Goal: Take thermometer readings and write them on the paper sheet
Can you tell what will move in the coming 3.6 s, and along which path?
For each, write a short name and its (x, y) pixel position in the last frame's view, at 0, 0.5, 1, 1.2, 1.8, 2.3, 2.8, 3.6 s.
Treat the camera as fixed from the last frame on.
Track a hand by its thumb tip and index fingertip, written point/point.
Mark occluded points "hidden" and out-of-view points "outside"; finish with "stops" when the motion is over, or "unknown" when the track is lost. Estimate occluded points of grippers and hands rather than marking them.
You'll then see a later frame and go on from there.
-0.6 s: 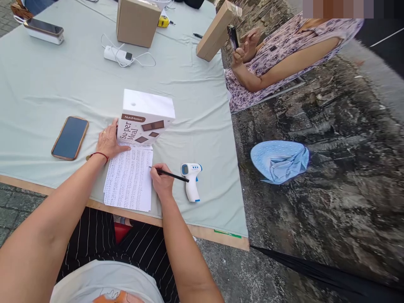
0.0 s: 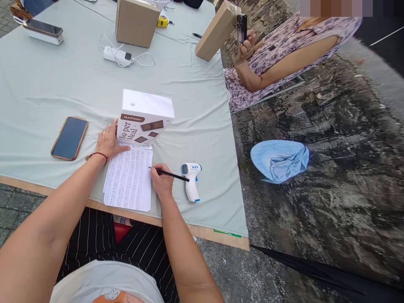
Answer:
black pen: (171, 175) (172, 175) (162, 173) stops
white and blue infrared thermometer: (191, 181) (191, 181) (191, 181) (191, 181) (165, 137) (149, 123) (149, 123) (181, 180)
white Super Meal box: (143, 120) (143, 119) (134, 114) (134, 117) (133, 119) (134, 120) (134, 119) (131, 114)
left hand: (128, 148)/(120, 121) (128, 143)/(119, 117) (119, 130)/(108, 115) (115, 127)/(109, 116) (116, 128)/(115, 120) (116, 129)/(116, 122) (116, 129)/(117, 123) (115, 125)/(113, 118)
right hand: (154, 169)/(153, 170) (155, 168)/(155, 170) (162, 167)/(155, 154) (169, 168)/(163, 156) (159, 137)/(156, 144) (144, 121)/(142, 128) (143, 122)/(142, 127) (171, 180)/(164, 176)

